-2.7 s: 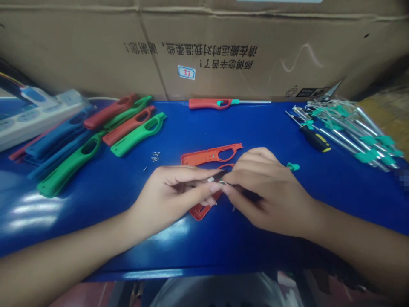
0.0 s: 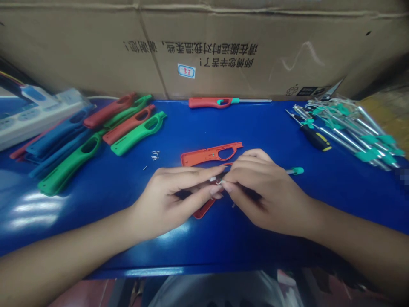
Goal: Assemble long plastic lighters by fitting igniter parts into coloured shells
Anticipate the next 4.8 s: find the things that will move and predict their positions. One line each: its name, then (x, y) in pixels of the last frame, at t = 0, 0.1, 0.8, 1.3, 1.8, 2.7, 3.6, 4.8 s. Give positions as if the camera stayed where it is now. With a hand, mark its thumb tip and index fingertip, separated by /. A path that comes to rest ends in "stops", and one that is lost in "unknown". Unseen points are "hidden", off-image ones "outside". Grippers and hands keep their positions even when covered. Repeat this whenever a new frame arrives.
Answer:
left hand: (216, 190)/(232, 168) (216, 190)/(232, 167) (219, 192)/(235, 175) (216, 180)/(221, 185) (217, 184)/(221, 185) (216, 173)/(219, 173) (216, 187)/(216, 175) (213, 174)/(211, 163)
right hand: (225, 184)/(229, 196) (226, 183)/(229, 196) (236, 184)/(228, 199) (229, 182)/(225, 189) (226, 182)/(225, 191) (224, 180)/(226, 192) (223, 188)/(222, 195) (225, 181)/(231, 189)

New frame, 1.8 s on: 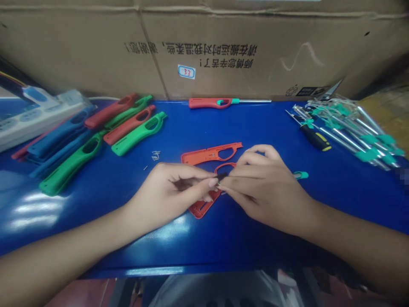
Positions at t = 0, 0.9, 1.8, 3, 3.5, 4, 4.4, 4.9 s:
left hand: (217, 184)/(221, 185) (216, 173)/(219, 173) (216, 187)/(216, 175) (213, 174)/(211, 162) (212, 172)/(211, 161) (218, 180)/(219, 169) (211, 178)/(218, 173) (219, 186)/(221, 185)
right hand: (226, 181)/(225, 191) (224, 180)/(226, 192) (223, 188)/(222, 195) (225, 181)/(231, 189) (226, 182)/(233, 185) (233, 181)/(236, 186) (231, 188)/(234, 191) (220, 198)/(230, 194)

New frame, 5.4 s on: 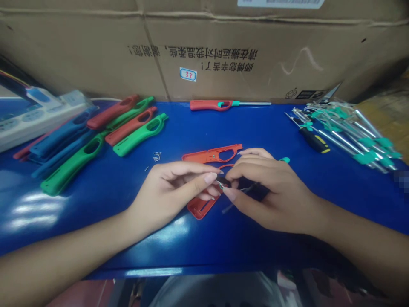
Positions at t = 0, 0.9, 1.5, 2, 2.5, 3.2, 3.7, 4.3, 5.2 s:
metal lighter tube with green tip, wires and black igniter: (245, 182) (247, 181) (250, 188) (247, 184) (252, 178) (249, 182) (248, 188) (251, 182) (248, 192)
left hand: (219, 178)/(224, 176) (206, 173)/(214, 176) (222, 201)/(220, 197) (217, 195)/(218, 188) (216, 190)/(216, 184) (209, 176)/(213, 168) (217, 194)/(218, 184) (208, 184)/(210, 176) (219, 193)/(224, 185)
right hand: (224, 191)/(232, 191) (223, 182)/(229, 192) (223, 199)/(236, 209) (228, 186)/(228, 198) (227, 178)/(225, 185) (228, 193)/(227, 196) (229, 197)/(228, 204) (235, 187)/(235, 193) (228, 194)/(230, 201)

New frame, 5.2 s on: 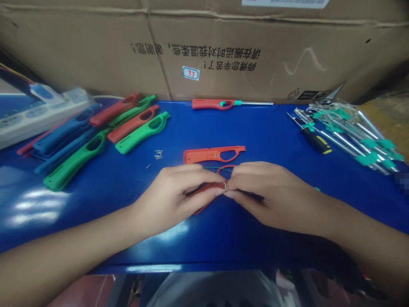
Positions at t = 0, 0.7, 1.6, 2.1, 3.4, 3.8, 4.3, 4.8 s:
metal lighter tube with green tip, wires and black igniter: (249, 191) (249, 196) (250, 200) stops
left hand: (220, 191)/(225, 184) (218, 196)/(222, 190) (217, 201)/(225, 200) (218, 206)/(226, 200) (217, 205)/(224, 194) (216, 202)/(222, 205) (217, 203)/(219, 208) (217, 205)/(219, 210)
right hand: (229, 192)/(231, 200) (232, 194)/(231, 205) (235, 198)/(234, 212) (235, 202)/(233, 214) (235, 202)/(235, 214) (234, 202)/(235, 214) (231, 204)/(230, 213) (232, 202)/(236, 213)

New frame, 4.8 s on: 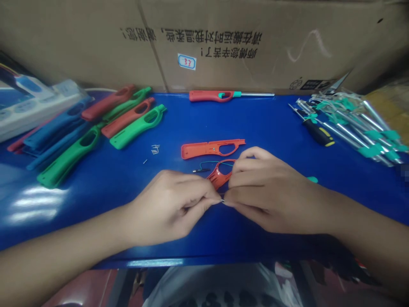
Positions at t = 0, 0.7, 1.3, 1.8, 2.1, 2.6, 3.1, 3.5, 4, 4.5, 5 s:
metal lighter tube with green tip, wires and black igniter: (248, 197) (248, 186) (246, 182) (248, 184) (256, 183) (269, 184) (268, 177) (269, 175) (269, 172) (267, 174) (256, 170)
left hand: (216, 200)/(218, 205) (194, 172)/(196, 171) (205, 182)/(207, 178) (216, 186)/(221, 180) (214, 180)/(218, 176) (214, 178)/(216, 171) (210, 172)/(209, 168) (197, 162)/(198, 156) (195, 165)/(200, 159) (196, 172)/(203, 168) (199, 174)/(203, 169)
right hand: (231, 197)/(236, 208) (228, 187)/(232, 191) (228, 176)/(218, 171) (231, 175)/(229, 181) (241, 182)/(237, 184) (266, 185)/(268, 189) (267, 177)/(269, 181) (268, 177)/(265, 181) (270, 176)/(265, 179) (263, 179)/(263, 182) (248, 173)/(247, 174)

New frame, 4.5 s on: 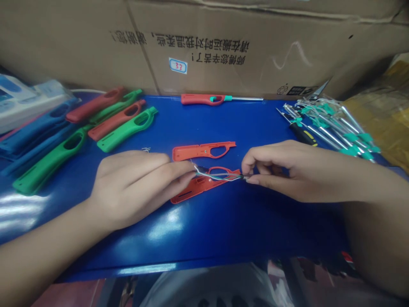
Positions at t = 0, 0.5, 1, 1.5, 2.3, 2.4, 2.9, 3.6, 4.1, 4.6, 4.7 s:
metal lighter tube with green tip, wires and black igniter: (253, 176) (244, 171) (240, 172) (231, 175) (233, 173) (232, 173) (235, 173) (232, 172) (232, 174) stops
left hand: (185, 175)/(191, 171) (189, 176)/(192, 171) (195, 177)/(196, 171) (200, 181)/(198, 176) (194, 179)/(199, 177) (195, 179)/(199, 177) (193, 184)/(195, 183) (193, 189)/(198, 185) (197, 186)/(198, 185) (200, 186)/(199, 179) (200, 186)/(202, 173)
right hand: (250, 180)/(251, 183) (236, 175)/(236, 175) (232, 176)/(231, 176) (216, 180)/(211, 179) (218, 180)/(220, 182) (215, 183)/(216, 179) (207, 189)/(205, 190) (210, 185)/(203, 182) (213, 184)/(202, 181) (211, 184)/(204, 182) (212, 182)/(205, 184)

